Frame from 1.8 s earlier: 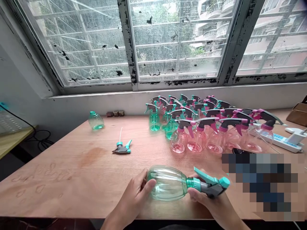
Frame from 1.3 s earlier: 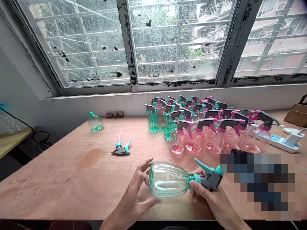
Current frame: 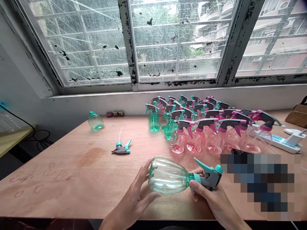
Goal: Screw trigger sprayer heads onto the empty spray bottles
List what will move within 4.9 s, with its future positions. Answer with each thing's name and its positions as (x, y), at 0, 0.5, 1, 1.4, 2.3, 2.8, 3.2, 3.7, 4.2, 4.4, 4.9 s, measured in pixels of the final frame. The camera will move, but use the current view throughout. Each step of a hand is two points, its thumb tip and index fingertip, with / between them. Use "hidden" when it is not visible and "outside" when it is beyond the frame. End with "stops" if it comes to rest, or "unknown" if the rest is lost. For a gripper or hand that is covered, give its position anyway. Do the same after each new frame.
clear green plastic bottle: (169, 176) (168, 177) (170, 179) (167, 180) (167, 183) (168, 183) (168, 181) stops
left hand: (156, 194)/(149, 161) (157, 193)/(150, 160) (155, 192)/(151, 161) (159, 200)/(151, 161) (159, 209)/(145, 160) (159, 207)/(147, 160) (155, 196)/(149, 161) (154, 191)/(148, 160) (156, 196)/(148, 160) (160, 204)/(146, 159) (159, 204)/(145, 160)
right hand: (191, 180)/(190, 177) (192, 179)/(191, 180) (191, 180)/(193, 184) (191, 181)/(192, 186) (191, 183)/(193, 187) (192, 182)/(192, 185) stops

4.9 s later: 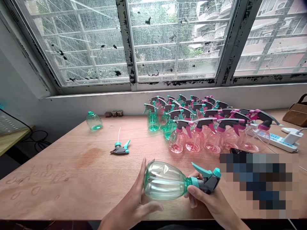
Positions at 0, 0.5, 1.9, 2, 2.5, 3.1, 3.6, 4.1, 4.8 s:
left hand: (159, 204)/(144, 160) (159, 207)/(146, 160) (158, 206)/(144, 160) (158, 206)/(148, 161) (160, 215)/(148, 161) (159, 207)/(150, 163) (160, 208)/(151, 162) (158, 205)/(150, 162) (159, 205)/(149, 162)

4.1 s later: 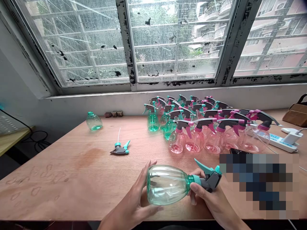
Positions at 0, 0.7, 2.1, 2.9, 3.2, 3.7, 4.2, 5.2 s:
left hand: (158, 205)/(150, 162) (159, 206)/(149, 162) (156, 196)/(146, 161) (159, 204)/(148, 161) (158, 205)/(144, 160) (159, 207)/(146, 161) (158, 208)/(144, 160) (158, 203)/(149, 163)

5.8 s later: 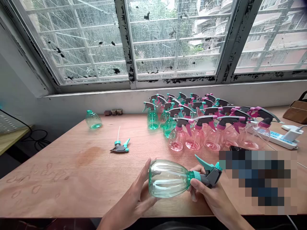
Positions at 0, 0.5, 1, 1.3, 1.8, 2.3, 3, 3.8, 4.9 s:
clear green plastic bottle: (168, 179) (168, 180) (166, 178) (165, 179) (162, 181) (165, 180) (167, 184) (148, 139) (154, 129)
teal and gray trigger sprayer head: (210, 174) (210, 175) (208, 178) (207, 181) (205, 186) (205, 181) (206, 175) (147, 119) (152, 111)
left hand: (156, 196)/(148, 160) (156, 196)/(149, 160) (152, 189)/(146, 159) (156, 196)/(151, 161) (153, 192)/(148, 159) (161, 202)/(149, 158) (162, 200)/(156, 169) (152, 147)/(145, 137) (139, 139)/(138, 132)
right hand: (191, 178)/(191, 179) (190, 181)/(192, 183) (189, 183)/(193, 188) (188, 186)/(190, 187) (182, 193)/(186, 189) (187, 183)/(188, 171) (189, 182)/(198, 200) (187, 185)/(185, 178) (172, 191)/(171, 188)

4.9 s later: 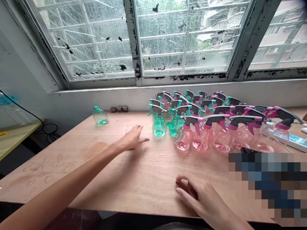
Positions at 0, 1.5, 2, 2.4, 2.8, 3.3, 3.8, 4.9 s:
clear green plastic bottle: (100, 116) (146, 137) (148, 138) (159, 171) (171, 178) (177, 182) stops
teal and gray trigger sprayer head: hidden hidden (212, 182) (212, 182) (212, 183) (210, 193) (212, 194) (213, 193)
left hand: (144, 135)/(144, 129) (146, 143)/(144, 133) (148, 146)/(145, 130) (150, 181)/(153, 160) (164, 189)/(157, 161) (166, 181)/(158, 159) (165, 195)/(151, 156) (165, 198)/(154, 158)

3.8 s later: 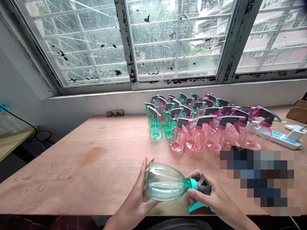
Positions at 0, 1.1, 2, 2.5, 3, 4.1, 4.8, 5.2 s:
left hand: (160, 196)/(146, 159) (159, 199)/(149, 160) (160, 203)/(153, 163) (159, 199)/(150, 162) (160, 204)/(149, 162) (159, 203)/(150, 163) (160, 206)/(150, 162) (162, 209)/(150, 162)

